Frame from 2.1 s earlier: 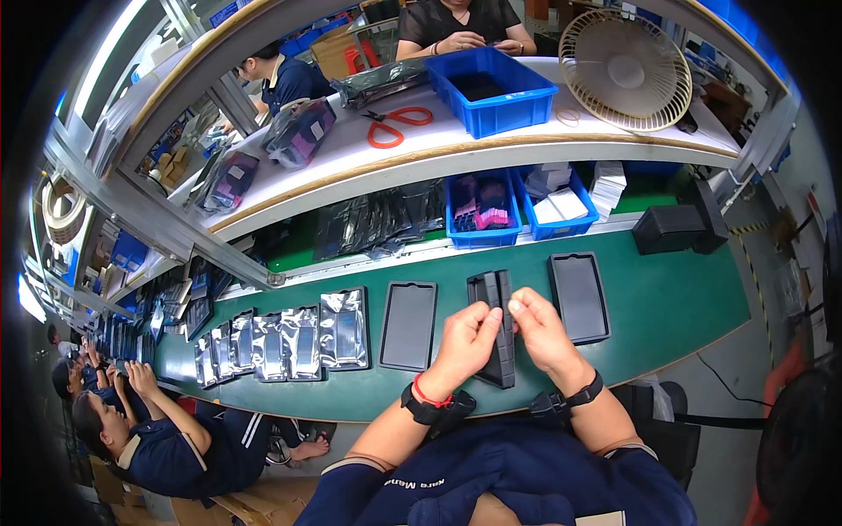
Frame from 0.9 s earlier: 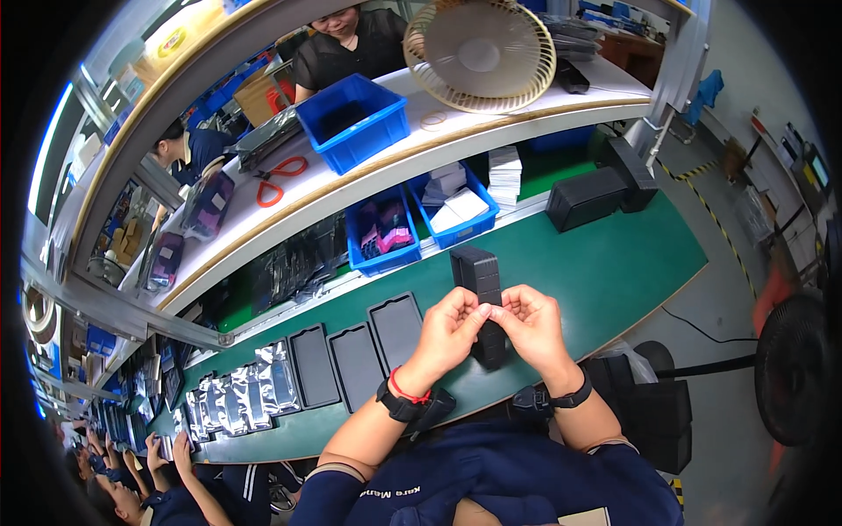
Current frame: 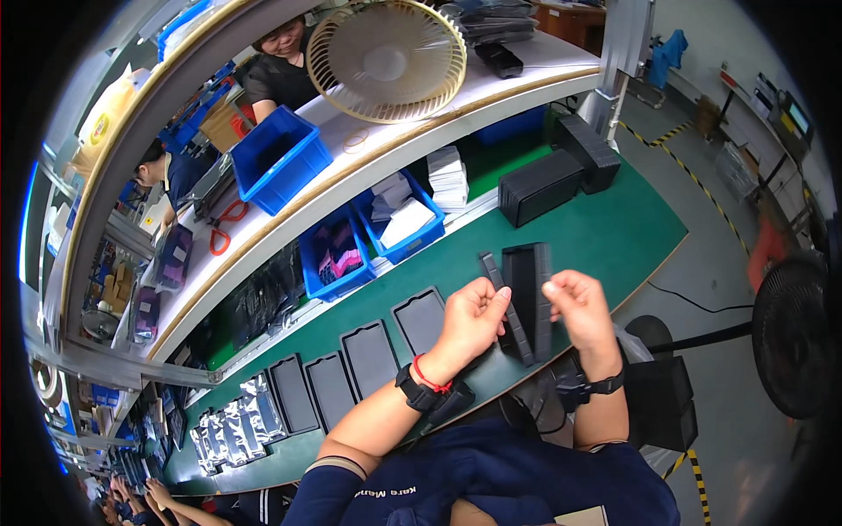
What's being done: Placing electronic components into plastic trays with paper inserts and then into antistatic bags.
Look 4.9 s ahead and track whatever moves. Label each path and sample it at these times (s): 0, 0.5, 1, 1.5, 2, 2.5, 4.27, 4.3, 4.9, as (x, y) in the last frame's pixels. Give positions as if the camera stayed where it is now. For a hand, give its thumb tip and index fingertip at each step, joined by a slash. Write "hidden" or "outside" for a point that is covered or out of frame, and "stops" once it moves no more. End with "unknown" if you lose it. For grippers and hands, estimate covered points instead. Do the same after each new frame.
black plastic tray: (508, 309) (470, 324) (470, 324) (470, 324) (470, 324) (470, 324) (454, 321) (450, 322) (409, 335)
black plastic tray: (524, 297) (532, 304) (513, 301) (513, 301) (513, 301) (513, 301) (501, 296) (499, 296) (469, 315)
black plastic tray: hidden hidden (568, 293) (562, 296) (540, 287) stops
black plastic tray: hidden hidden (587, 288) (622, 269) (580, 271) stops
black plastic tray: hidden hidden hidden hidden hidden hidden (640, 247) (640, 247) (605, 251)
black plastic tray: hidden hidden hidden hidden hidden hidden (686, 239) (682, 239) (631, 227)
stack of black trays: (541, 187) (541, 187) (541, 187) (541, 187) (545, 182) (513, 180) stops
left hand: (509, 292)/(499, 309) (553, 281)/(545, 299) (589, 275)/(578, 289) (594, 305)/(579, 303) (520, 195)/(500, 174) (525, 202)/(516, 211) (513, 374)/(516, 330) (508, 376)/(512, 331) (513, 377)/(527, 333)
right hand: (543, 287)/(544, 293) (565, 282)/(564, 289) (598, 271)/(593, 279) (640, 251)/(637, 259) (563, 191)/(577, 191) (531, 177)/(546, 172) (697, 238)/(704, 232) (692, 240)/(700, 234) (639, 243)/(653, 219)

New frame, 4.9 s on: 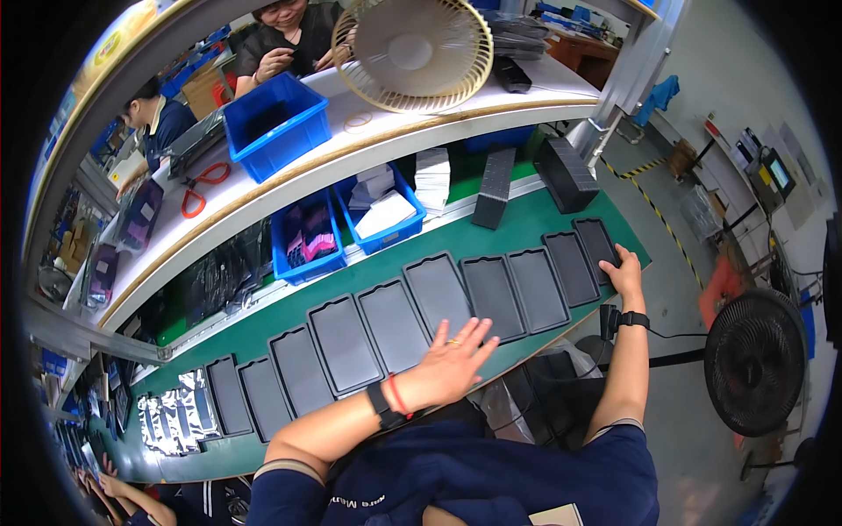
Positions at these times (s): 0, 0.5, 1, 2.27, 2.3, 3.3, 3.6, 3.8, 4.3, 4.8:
black plastic tray: (264, 398) (264, 398) (264, 398) (264, 390) (261, 391) (243, 393) stops
black plastic tray: (345, 345) (345, 345) (345, 345) (345, 345) (345, 345) (345, 345) (345, 345) (345, 345) (345, 345) (344, 320)
black plastic tray: (393, 327) (393, 327) (393, 327) (393, 327) (393, 327) (393, 327) (393, 327) (393, 327) (393, 327) (389, 298)
bunch of pink adhesive films: (309, 235) (309, 235) (309, 235) (321, 238) (323, 238) (218, 443) (222, 419) (231, 408) (259, 385) (245, 373)
pink adhesive film: hidden hidden hidden hidden hidden hidden hidden hidden (312, 375) (281, 376)
left hand: (475, 378)/(492, 337) (497, 369)/(514, 328) (427, 403)/(436, 363) (305, 426)/(279, 395) (298, 421)/(274, 393) (226, 441)/(227, 434) (222, 419)/(231, 410) (242, 410)/(246, 399) (263, 386)/(274, 378) (257, 380)/(257, 370)
right hand: (603, 265)/(619, 245) (609, 252)/(622, 236) (477, 228)/(483, 204) (301, 225)/(301, 208) (305, 218)/(305, 202) (219, 377)/(214, 360) (255, 375)/(245, 360) (264, 371)/(253, 347) (310, 372)/(296, 337) (354, 353)/(363, 304)

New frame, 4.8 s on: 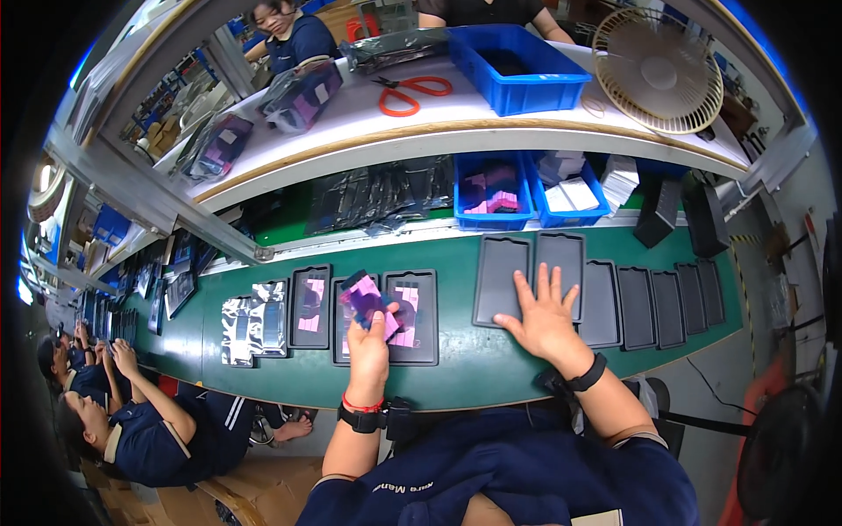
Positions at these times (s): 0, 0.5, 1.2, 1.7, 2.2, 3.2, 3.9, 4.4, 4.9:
black plastic tray: (503, 281) (448, 314) stops
black plastic tray: (559, 276) (503, 290) stops
black plastic tray: (710, 292) (710, 292) (710, 292) (710, 292) (710, 292) (710, 292) (696, 294) (683, 297) (686, 301)
bunch of pink adhesive films: (367, 302) (444, 302) (488, 287) (553, 288) (612, 286) (635, 291) (482, 188) hidden hidden
pink adhesive film: hidden hidden (544, 286) (525, 292) (502, 297) stops
pink adhesive film: hidden hidden hidden (602, 311) hidden hidden (555, 322) stops
pink adhesive film: hidden hidden hidden hidden (634, 312) (601, 319) stops
pink adhesive film: hidden hidden hidden hidden hidden (690, 298) (673, 300) stops
left hand: (378, 313)/(383, 302) (461, 316)/(463, 308) (497, 294)/(503, 285) (564, 304)/(567, 293) (613, 301)/(614, 289) (634, 307)/(630, 297) (476, 199)/(460, 164) (553, 149)/(548, 132) (563, 131)/(560, 117)
right hand: (498, 317)/(522, 273) (476, 308)/(492, 299) (545, 281)/(564, 276) (605, 295)/(619, 296) (637, 303)/(650, 300) (691, 292)/(702, 290) (699, 305)/(711, 292) (687, 312)/(702, 296) (688, 310)/(703, 296)

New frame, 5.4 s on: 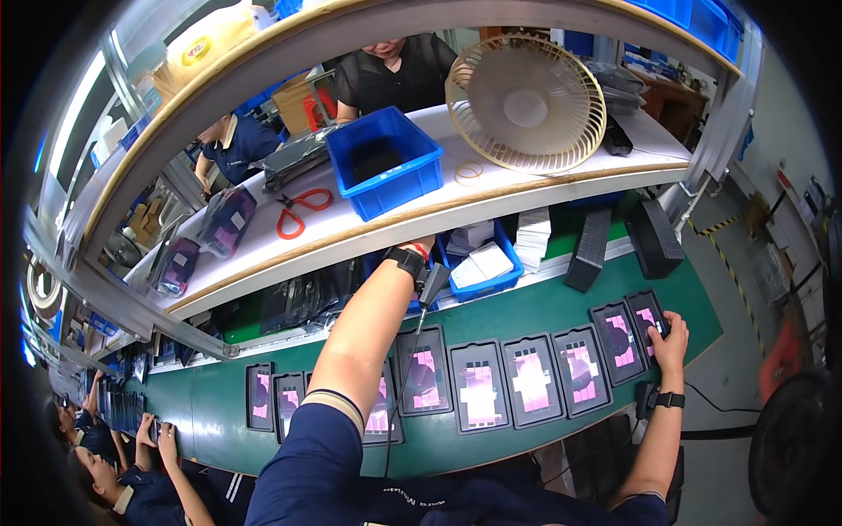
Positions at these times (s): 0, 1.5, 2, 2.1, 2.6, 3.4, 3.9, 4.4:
bunch of white paper inserts: hidden (282, 429) (271, 431) (276, 429) (288, 427) (322, 412) (381, 402) (390, 388)
white paper insert: hidden hidden hidden hidden hidden (372, 403) (373, 412) (374, 421)
left hand: (452, 193)/(451, 181) (277, 433)/(277, 419) (267, 433)/(264, 424) (270, 430)/(267, 421) (284, 427)/(280, 419) (327, 411)/(325, 401) (379, 404)/(376, 388) (388, 392)/(387, 379)
right hand: (653, 331)/(668, 314) (290, 411)/(298, 410) (274, 407)/(274, 402) (286, 411)/(285, 407) (301, 418)/(294, 407) (382, 395)/(381, 380) (399, 396)/(396, 382) (436, 367)/(442, 350)

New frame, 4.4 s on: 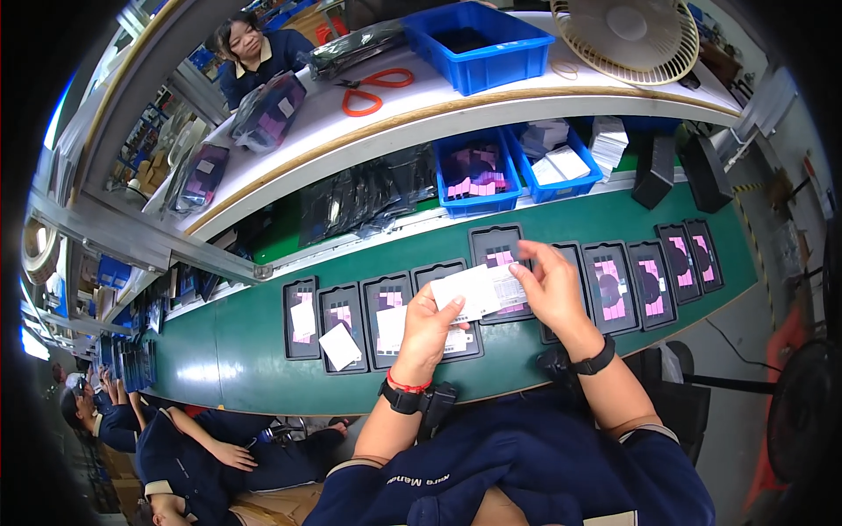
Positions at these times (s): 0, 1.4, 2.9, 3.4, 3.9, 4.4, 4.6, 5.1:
bunch of white paper inserts: (463, 293) (554, 292) (598, 276) (616, 276) (616, 272) (589, 225) (541, 141) (552, 163)
white paper insert: (507, 285) (481, 284) stops
left hand: (463, 298)/(459, 283) (542, 295)/(544, 282) (584, 282)/(585, 274) (602, 283)/(602, 271) (614, 277)/(612, 270) (586, 233)/(586, 218) (547, 156)/(524, 140) (606, 354)/(641, 306)
right hand: (515, 269)/(521, 250) (573, 295)/(566, 281) (625, 281)/(625, 275) (634, 287)/(636, 270) (684, 261)/(693, 256) (710, 259)/(707, 256) (704, 263)/(713, 256) (670, 269)/(698, 246)

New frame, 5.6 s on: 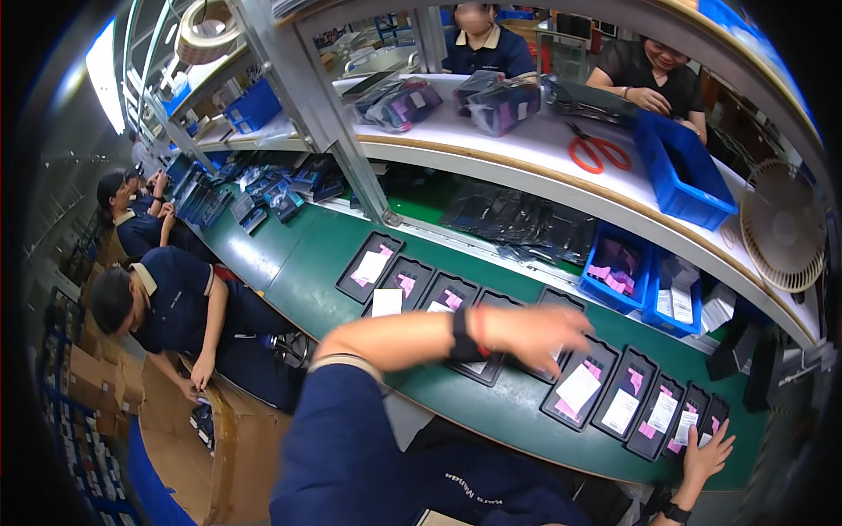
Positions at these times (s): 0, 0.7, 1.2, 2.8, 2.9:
component in antistatic bag: hidden (479, 214) (366, 265) stops
component in antistatic bag: hidden hidden (493, 209) (414, 293) (411, 292)
left hand: (551, 367)/(582, 347) (470, 222)/(489, 203) (364, 297)/(376, 273) (425, 360)/(431, 317) (420, 358)/(424, 316)
right hand: (694, 433)/(728, 422) (494, 252)/(501, 227) (489, 232)/(490, 212) (461, 336)/(450, 311) (459, 338)/(449, 314)

